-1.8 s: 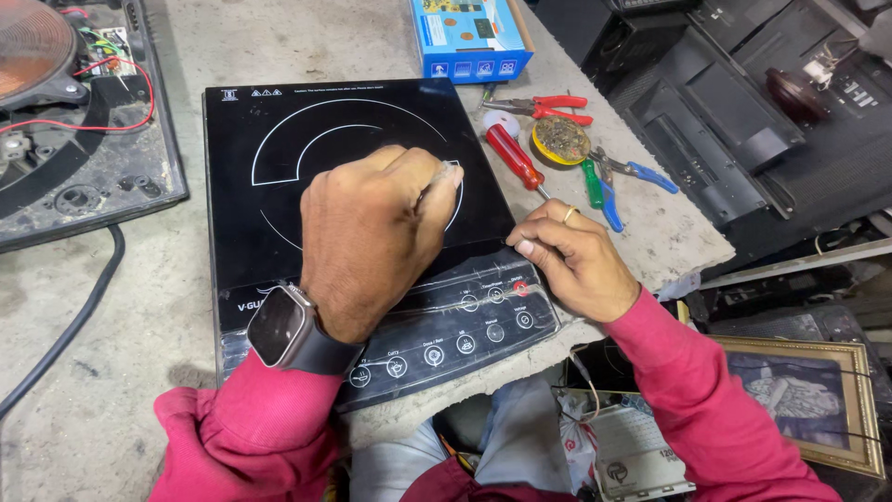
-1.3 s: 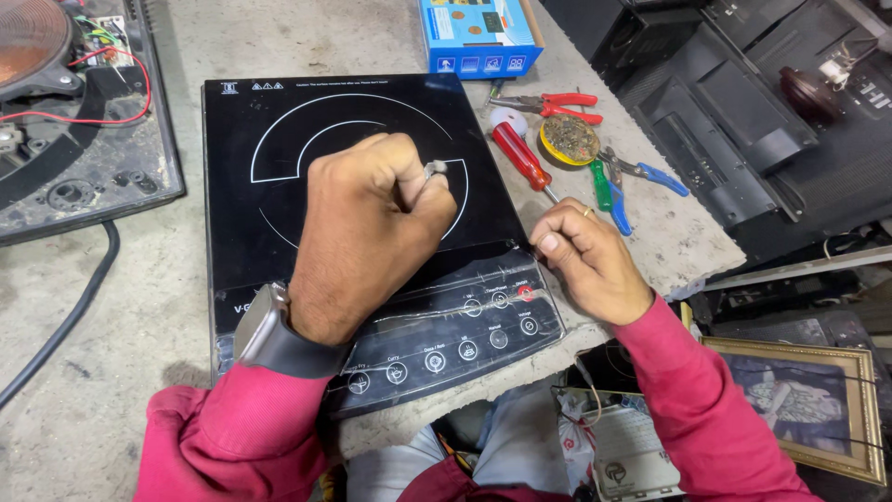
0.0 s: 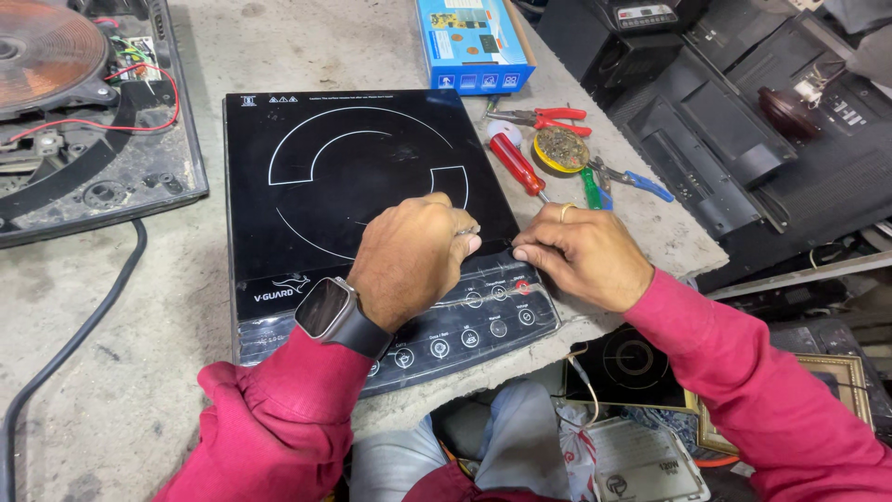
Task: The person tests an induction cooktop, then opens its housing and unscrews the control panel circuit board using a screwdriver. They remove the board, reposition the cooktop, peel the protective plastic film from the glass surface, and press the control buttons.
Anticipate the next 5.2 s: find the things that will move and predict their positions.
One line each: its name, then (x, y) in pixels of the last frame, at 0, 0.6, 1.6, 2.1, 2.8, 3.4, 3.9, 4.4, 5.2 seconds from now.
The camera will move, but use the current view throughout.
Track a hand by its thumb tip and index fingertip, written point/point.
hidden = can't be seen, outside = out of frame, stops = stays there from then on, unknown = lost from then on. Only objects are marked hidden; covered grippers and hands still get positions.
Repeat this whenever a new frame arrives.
clear protective plastic film: (468, 231) (496, 250) (511, 265) (518, 272) (520, 275) stops
left hand: (474, 241)/(473, 235) (497, 260)/(498, 247) (503, 265)/(503, 253) (507, 275)/(521, 262) (519, 281)/(527, 266) (509, 288)/(523, 281) (503, 295)/(519, 286) (505, 303)/(510, 295) (500, 297)/(521, 287)
right hand: (519, 253)/(518, 244) (523, 254)/(528, 250) (522, 264)/(524, 263) (543, 267)/(533, 231) (532, 277)/(550, 240) (523, 283)/(530, 271) (516, 275)/(526, 265) stops

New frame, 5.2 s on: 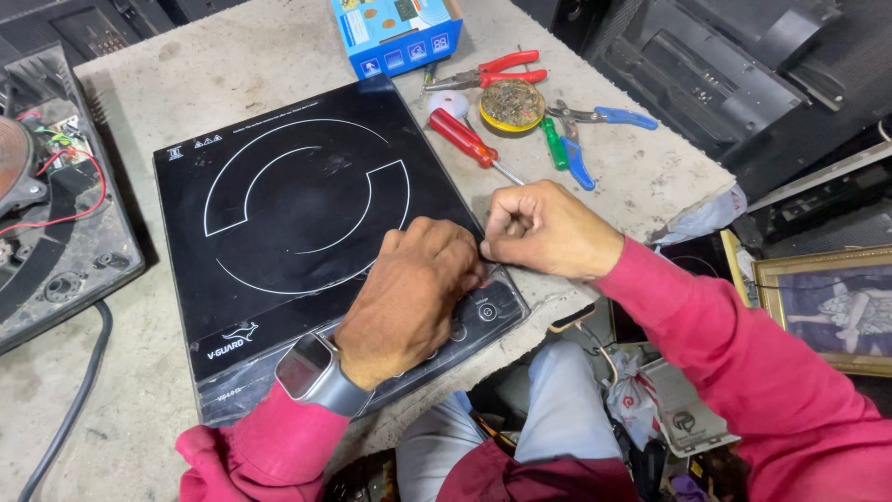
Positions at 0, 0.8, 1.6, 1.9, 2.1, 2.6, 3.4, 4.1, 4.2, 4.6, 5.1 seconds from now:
clear protective plastic film: (484, 262) (484, 265) (476, 266) (466, 270) (477, 259) hidden hidden hidden hidden hidden hidden
left hand: (461, 289)/(478, 274) (458, 302)/(480, 280) (440, 308)/(461, 295) (452, 289)/(442, 266) (486, 316)/(471, 253) (471, 306)/(493, 281) (457, 315)/(484, 291) (483, 311)/(503, 270) (479, 319)/(502, 284) (492, 316)/(497, 289) (471, 319)/(482, 293)
right hand: (487, 248)/(496, 246) (479, 246)/(494, 257) (478, 248)/(497, 251) (477, 247)/(497, 253) (476, 242)/(494, 256) (489, 261)/(491, 256) (484, 263)/(491, 255) (478, 258)/(478, 250) (480, 263)/(480, 254) (497, 262)/(486, 253) (485, 262)/(489, 256)

